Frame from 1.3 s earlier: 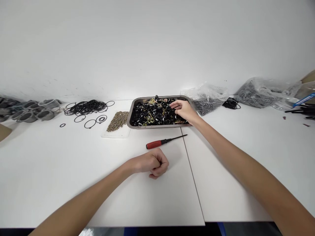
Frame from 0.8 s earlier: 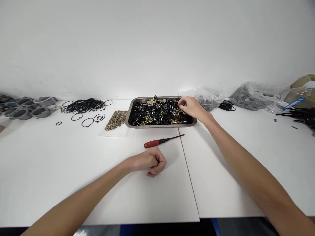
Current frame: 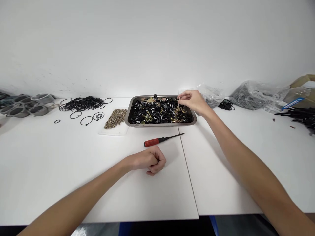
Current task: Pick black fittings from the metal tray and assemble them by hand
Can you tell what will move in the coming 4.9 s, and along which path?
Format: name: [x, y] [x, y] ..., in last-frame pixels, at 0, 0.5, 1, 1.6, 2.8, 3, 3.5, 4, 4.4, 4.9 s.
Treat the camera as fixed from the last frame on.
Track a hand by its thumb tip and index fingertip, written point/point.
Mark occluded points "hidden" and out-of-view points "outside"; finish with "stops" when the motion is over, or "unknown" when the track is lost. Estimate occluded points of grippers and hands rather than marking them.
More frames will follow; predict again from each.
brass bolt: [178, 108] [160, 128] [155, 120] [154, 119] [152, 119] [152, 121] [152, 125] hidden hidden hidden
black plastic lever fitting: hidden hidden [170, 111] [165, 110] [163, 118] [162, 118] [160, 120] [157, 124] [155, 122] [155, 120]
left hand: [153, 168]/[152, 168] [161, 133]/[161, 128] [157, 128]/[154, 129] [154, 125]/[151, 125] [150, 123]/[147, 121] [152, 124]/[149, 122] [153, 126]/[148, 126] [152, 123]/[146, 120] [151, 122]/[147, 124] [148, 121]/[145, 125]
right hand: [179, 102]/[177, 99] [163, 123]/[162, 120] [171, 115]/[166, 110] [165, 113]/[159, 109] [160, 119]/[152, 116] [160, 119]/[153, 116] [159, 119]/[153, 120] [154, 122]/[147, 125] [151, 123]/[146, 123] [154, 120]/[148, 122]

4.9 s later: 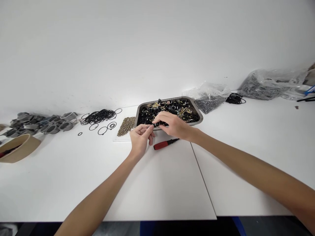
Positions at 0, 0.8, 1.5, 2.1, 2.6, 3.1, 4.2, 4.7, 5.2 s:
brass bolt: hidden [157, 135] [159, 142] stops
black plastic lever fitting: [160, 123] [152, 132] [157, 135] stops
left hand: [154, 125]/[153, 128] [153, 128]/[155, 134] [158, 131]/[159, 138] stops
right hand: [160, 124]/[155, 126] [169, 116]/[167, 114] [169, 116]/[167, 115] [169, 116]/[167, 115] [172, 117]/[165, 116] [171, 114]/[165, 117] [171, 113]/[164, 116] [171, 114]/[165, 116] [170, 114]/[169, 114]

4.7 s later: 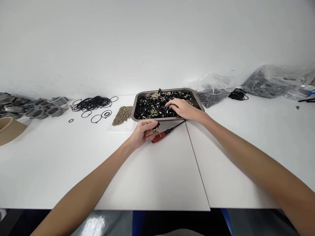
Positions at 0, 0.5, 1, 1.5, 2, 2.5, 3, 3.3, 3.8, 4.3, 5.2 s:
right hand: [172, 104]/[164, 107] [170, 105]/[168, 105] [168, 108]/[172, 107] [167, 108]/[172, 107] [170, 103]/[173, 106] [170, 106]/[170, 104] stops

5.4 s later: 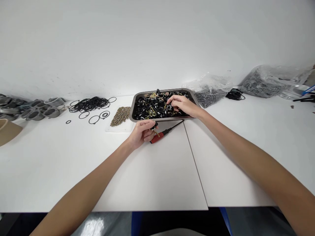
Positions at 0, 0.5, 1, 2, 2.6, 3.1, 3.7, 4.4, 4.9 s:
brass bolt: [156, 133] [156, 133] [159, 121] [161, 120] hidden hidden hidden hidden hidden
small black plastic fitting: hidden hidden hidden [167, 116] [160, 118] [159, 120] stops
left hand: [156, 122]/[157, 129] [156, 121]/[157, 129] [154, 119]/[158, 120] [156, 124]/[159, 120] [156, 123]/[157, 122] [158, 125]/[156, 123] [159, 127]/[155, 119] [162, 127]/[153, 117] [162, 127]/[153, 118]
right hand: [172, 104]/[168, 105] [170, 107]/[166, 106] [169, 110]/[165, 107] [170, 113]/[166, 113] [164, 115]/[159, 117] [162, 115]/[156, 118] [157, 113]/[159, 119] [159, 121]/[153, 117] [159, 124]/[152, 117]

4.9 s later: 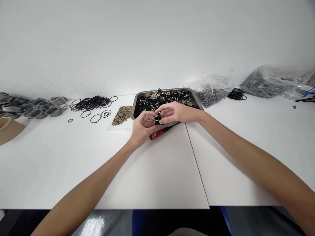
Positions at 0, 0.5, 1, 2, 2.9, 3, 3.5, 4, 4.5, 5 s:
right hand: [161, 123]/[154, 117] [159, 121]/[155, 117] [165, 127]/[159, 117] [164, 123]/[163, 120] [162, 126]/[155, 117] stops

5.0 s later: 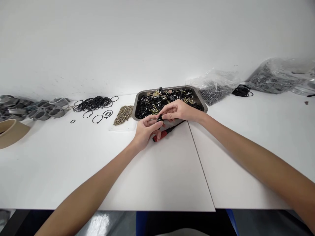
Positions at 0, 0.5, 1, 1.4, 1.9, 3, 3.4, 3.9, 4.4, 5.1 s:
black plastic lever fitting: [159, 120] [152, 122] [153, 122] [153, 121] [153, 121] [160, 123] [161, 124] [161, 123] [157, 121] [156, 122]
left hand: [163, 122]/[159, 118] [154, 118]/[158, 122] [153, 117]/[160, 125] [153, 118]/[159, 124] [153, 117]/[159, 124] [159, 122]/[160, 118] [161, 122]/[160, 117] [160, 122]/[160, 117] [156, 116]/[160, 119] [156, 115]/[161, 122]
right hand: [162, 119]/[158, 117] [163, 115]/[161, 115] [164, 121]/[162, 119] [162, 121]/[161, 119] [162, 119]/[160, 119] [161, 111]/[161, 116] [161, 119]/[159, 116] [163, 121]/[158, 115] [160, 123]/[158, 116] [159, 119]/[160, 117]

